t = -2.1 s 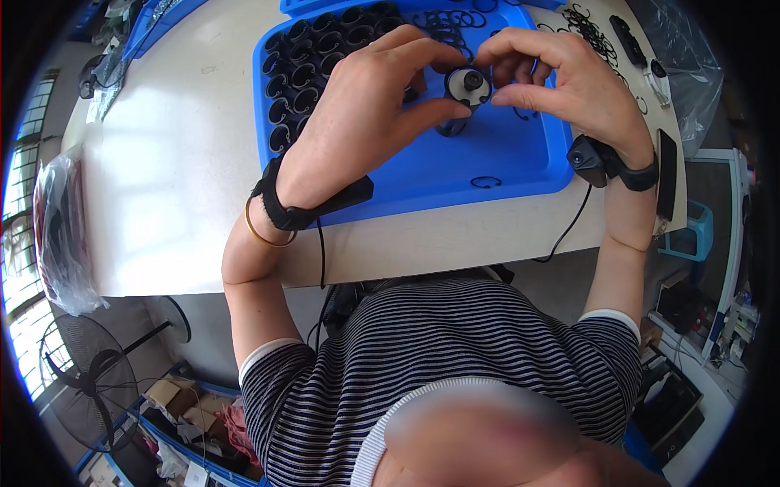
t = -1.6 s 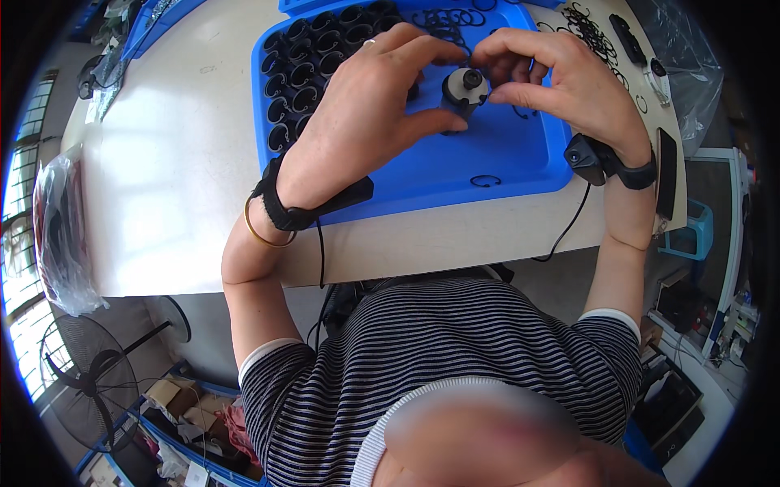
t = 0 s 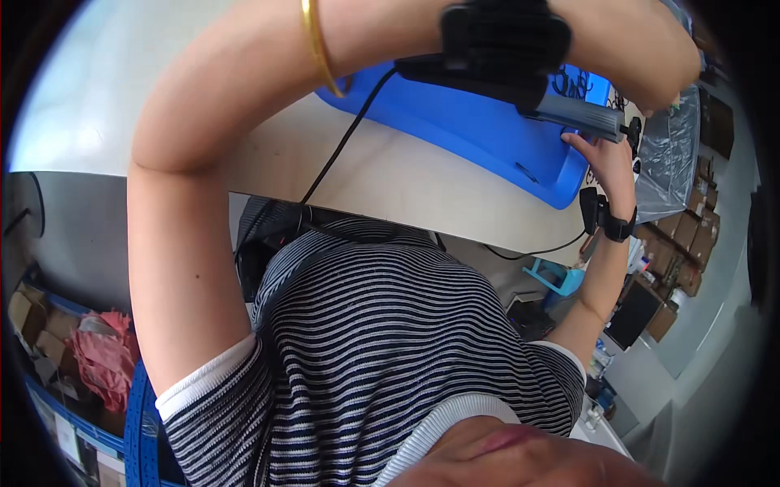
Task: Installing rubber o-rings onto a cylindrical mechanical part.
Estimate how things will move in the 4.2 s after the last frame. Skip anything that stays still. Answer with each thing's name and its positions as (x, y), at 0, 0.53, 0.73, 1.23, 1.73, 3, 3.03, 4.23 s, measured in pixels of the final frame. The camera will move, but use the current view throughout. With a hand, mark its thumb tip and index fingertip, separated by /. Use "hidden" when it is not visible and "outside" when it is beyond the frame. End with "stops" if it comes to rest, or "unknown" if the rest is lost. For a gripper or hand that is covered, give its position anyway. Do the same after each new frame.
black open ring: hidden (621, 134) (645, 129) (646, 131) (637, 116) (621, 105) (621, 105) (590, 111)
left hand: (629, 76)/(649, 77) (624, 79)/(621, 68) (640, 93)/(643, 73) (629, 117)/(646, 99) (627, 110)/(639, 91) (600, 110)/(639, 94) (600, 111)/(640, 94) (571, 122)/(607, 98)
right hand: (566, 134)/(587, 135) (622, 122)/(622, 118) (654, 127)/(653, 122) (666, 141)/(656, 132) (654, 134)/(642, 125) (634, 115)/(624, 114) (634, 115)/(624, 114) (595, 134)/(604, 100)

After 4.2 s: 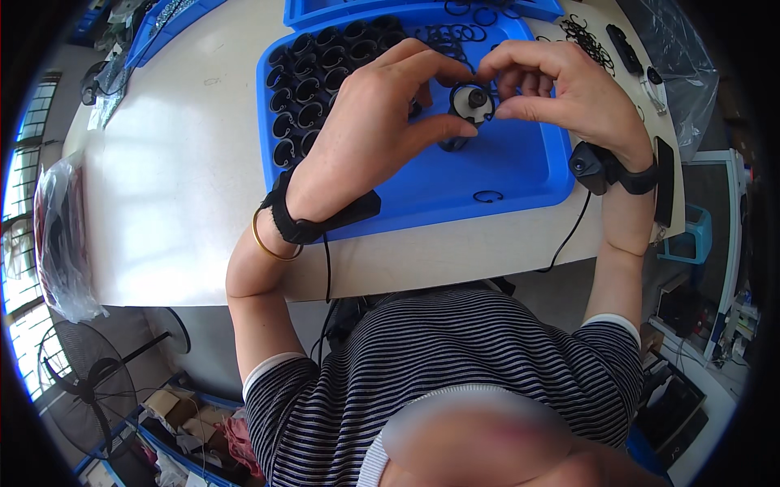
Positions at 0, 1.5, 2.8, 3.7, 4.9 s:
left hand: (461, 133)/(467, 80) (455, 134)/(467, 79) (452, 135)/(468, 77) (451, 83)/(460, 67) (465, 86)/(476, 61)
right hand: (505, 112)/(480, 77) (509, 113)/(485, 81) (521, 91)/(517, 64) (513, 101)/(482, 21) (515, 69)/(515, 70)

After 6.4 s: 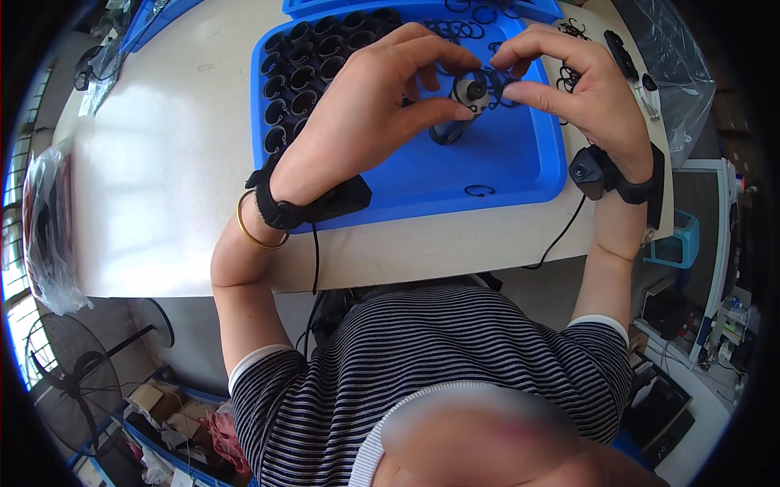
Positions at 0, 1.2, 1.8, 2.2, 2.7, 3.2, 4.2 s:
black open ring: hidden hidden hidden hidden hidden (506, 56) (477, 36)
left hand: (454, 113)/(472, 65) (450, 121)/(463, 76) (445, 126)/(467, 69) (440, 120)/(465, 64) (443, 119)/(463, 65) (441, 95)/(456, 57) (435, 56)/(439, 43)
right hand: (513, 95)/(505, 66) (504, 111)/(487, 76) (508, 86)/(488, 53) (517, 71)/(514, 50) (501, 79)/(507, 59) (514, 47)/(521, 46) (550, 27)/(538, 15)

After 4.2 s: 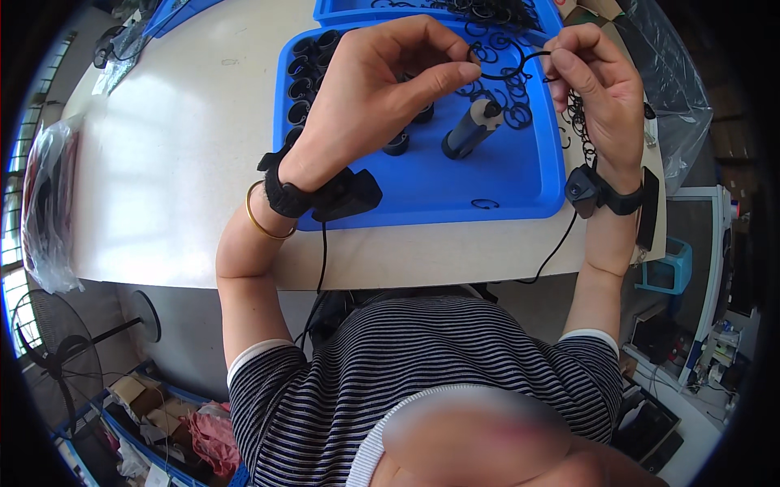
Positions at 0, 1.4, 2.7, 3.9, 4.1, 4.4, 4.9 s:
black open ring: (497, 61) (491, 86) (490, 89) (480, 114) (480, 115) (472, 121) hidden
black open ring: (541, 68) (523, 117) (537, 95) (540, 88) (538, 87) (537, 91) (515, 101)
left hand: (459, 76)/(463, 64) (487, 109)/(489, 60) (499, 109)/(516, 53) (460, 130)/(486, 94) (458, 129)/(486, 94) (454, 131)/(482, 93) (466, 105)/(469, 88)
right hand: (560, 57)/(551, 46) (515, 96)/(507, 96) (547, 76)/(537, 76) (557, 76)/(546, 65) (554, 76)/(546, 65) (552, 80)/(545, 70) (540, 96)/(531, 85)

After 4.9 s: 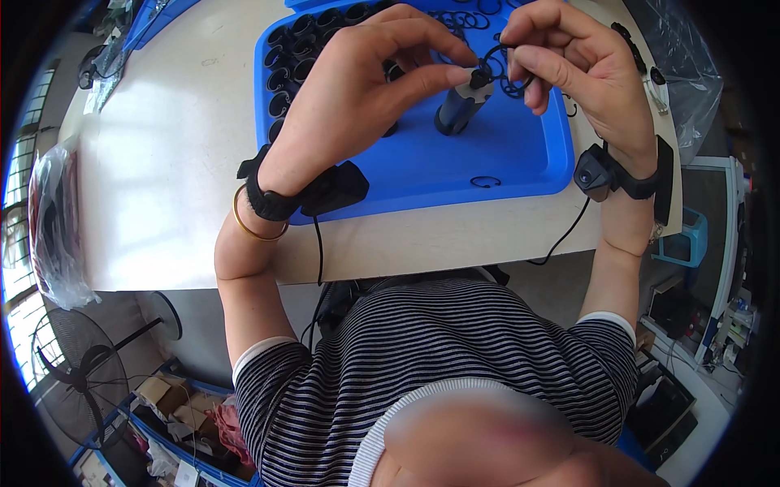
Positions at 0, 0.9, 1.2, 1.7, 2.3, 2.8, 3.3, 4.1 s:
black open ring: (507, 68) (485, 48) (482, 52) (478, 64) (476, 85) (473, 85) hidden hidden
left hand: (451, 77)/(454, 58) (468, 68)/(479, 27) (454, 82)/(483, 12) (464, 85)/(471, 29) (462, 107)/(467, 58) (457, 108)/(466, 60) (449, 116)/(467, 57) (449, 112)/(464, 55)
right hand: (535, 60)/(524, 49) (520, 55)/(513, 56) (516, 54)/(511, 58) (513, 65)/(499, 50) (507, 96)/(486, 61) (505, 94)/(483, 61) (504, 85)/(481, 52) (497, 73)/(502, 61)

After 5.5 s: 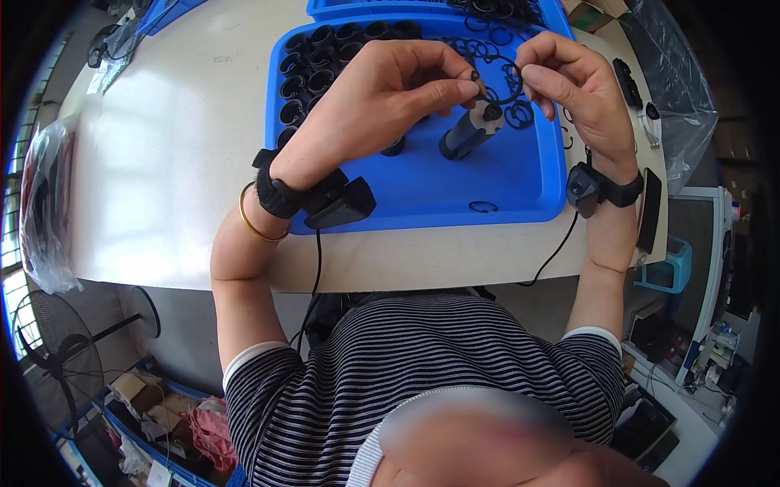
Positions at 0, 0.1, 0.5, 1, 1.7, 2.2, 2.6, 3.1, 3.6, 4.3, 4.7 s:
black open ring: (498, 80) (498, 80) (498, 76) (511, 79) (498, 84) (497, 88) (493, 94) (483, 118) (481, 116) hidden hidden
left hand: (470, 90)/(472, 90) (470, 91)/(473, 92) (465, 79)/(467, 79) (470, 87)/(474, 73) (463, 88)/(469, 77) (465, 112)/(492, 55) (471, 120)/(496, 68) (469, 143)/(476, 93) (468, 142)/(476, 92) (469, 142)/(479, 79) (451, 126)/(464, 65)
right hand: (530, 69)/(516, 65) (530, 73)/(516, 69) (521, 108)/(512, 88) (535, 78)/(522, 64) (521, 73)/(513, 45) (529, 81)/(520, 30) (523, 88)/(522, 57) (519, 130)/(503, 94) (515, 127)/(497, 98) (515, 116)/(499, 86) (534, 75)/(531, 60)

